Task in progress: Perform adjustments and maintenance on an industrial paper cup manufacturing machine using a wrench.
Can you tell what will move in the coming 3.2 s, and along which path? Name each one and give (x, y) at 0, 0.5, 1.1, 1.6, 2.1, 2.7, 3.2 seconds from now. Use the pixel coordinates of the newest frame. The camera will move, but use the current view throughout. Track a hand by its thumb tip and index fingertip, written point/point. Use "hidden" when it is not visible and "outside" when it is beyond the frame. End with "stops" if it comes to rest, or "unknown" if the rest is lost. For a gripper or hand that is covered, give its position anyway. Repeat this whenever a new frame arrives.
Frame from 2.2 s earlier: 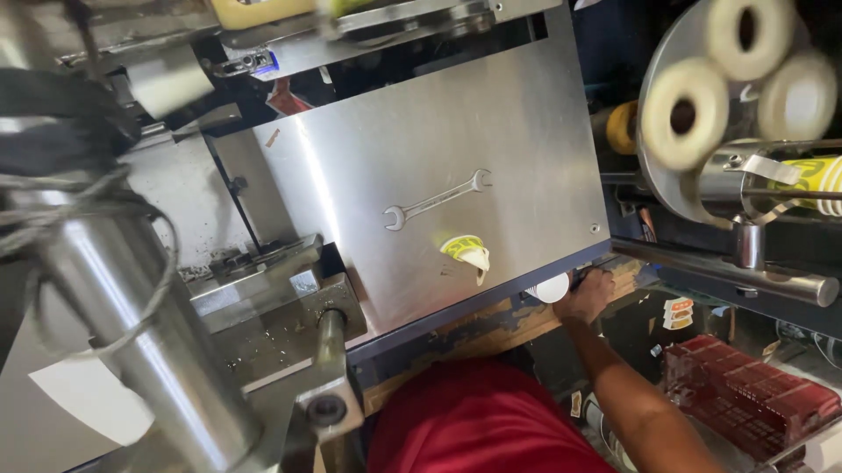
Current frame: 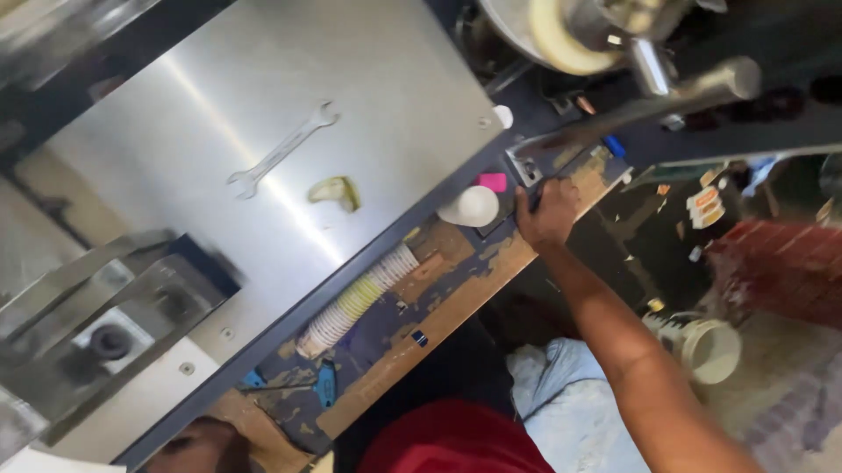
right hand: (519, 190)/(541, 191) (509, 193)/(530, 188) (514, 177)/(537, 173) (512, 195)/(532, 179) (518, 185)/(542, 179) (522, 201)/(543, 193) (528, 201)/(549, 192)

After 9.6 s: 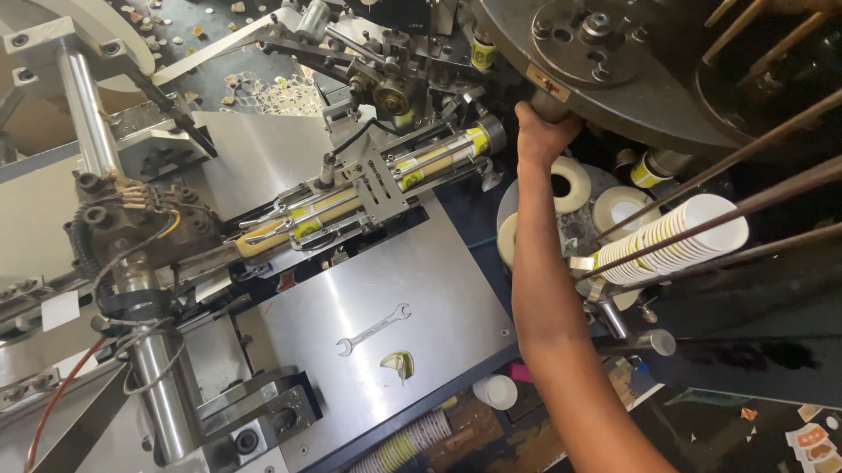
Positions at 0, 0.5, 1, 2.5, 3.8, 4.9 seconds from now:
right hand: (524, 100)/(568, 87) (477, 196)/(548, 155) (551, 379)/(573, 347) (493, 450)/(502, 442) (503, 402)/(511, 403) outside

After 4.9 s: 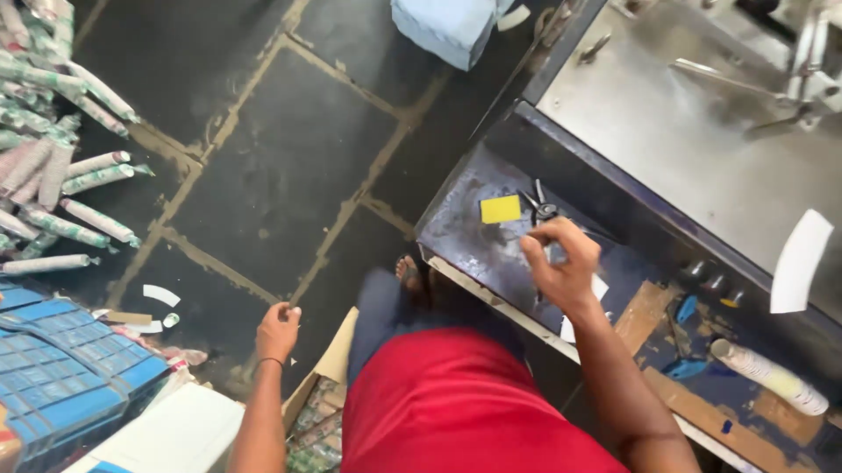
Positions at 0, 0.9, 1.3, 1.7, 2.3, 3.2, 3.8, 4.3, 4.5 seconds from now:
left hand: (303, 312)/(293, 309) (204, 117)/(200, 110) outside outside outside outside outside outside outside
right hand: (523, 236)/(530, 234) (390, 117)/(402, 124) (433, 57)/(439, 72) outside outside outside outside outside outside

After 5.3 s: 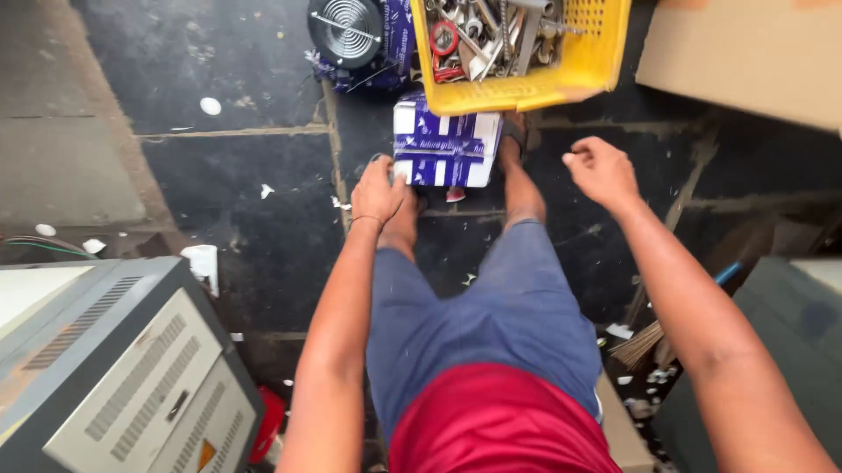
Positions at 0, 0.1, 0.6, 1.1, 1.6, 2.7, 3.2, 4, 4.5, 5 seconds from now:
yellow plastic tool crate: (521, 46) (521, 46) (539, 58) (537, 45) (532, 47) (538, 38) (537, 38) (545, 29) (538, 47) (533, 49)
silver open-ended spanner: hidden hidden hidden hidden hidden hidden hidden (460, 7) (481, 9) (483, 13)
left hand: (401, 172)/(389, 159) (414, 129)/(398, 117) (427, 35)/(408, 33) (425, 37)/(403, 30) (426, 42)/(401, 31) (426, 43)/(404, 30) (430, 48)/(407, 35) (429, 47)/(409, 36) stops
right hand: (569, 150)/(578, 145) (555, 117)/(563, 111) (526, 71)/(534, 74) (480, 50)/(484, 48) (464, 49)/(470, 43) outside outside/(437, 11) (464, 26)/(461, 33) (490, 25)/(494, 30) (457, 54)/(474, 39)

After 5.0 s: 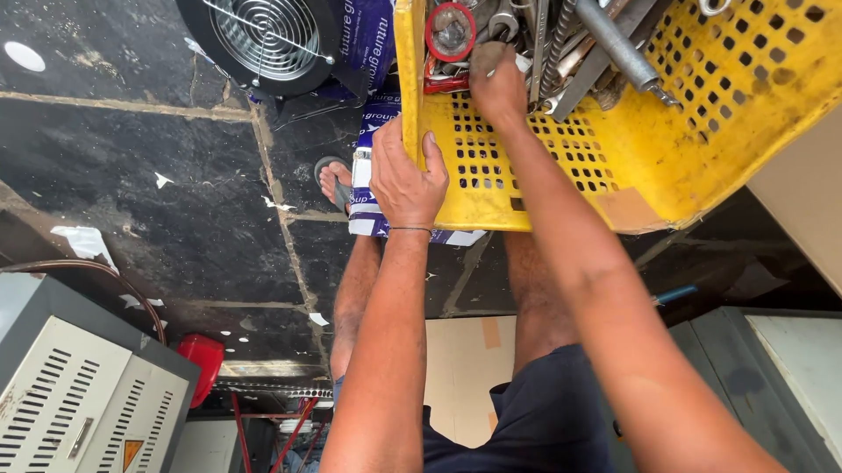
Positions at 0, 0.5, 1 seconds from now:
wrench with wide whitish jaw: (521, 63) (463, 64) (468, 68)
right hand: (476, 68)/(508, 43) (462, 68)/(469, 52) (511, 99)/(502, 67)

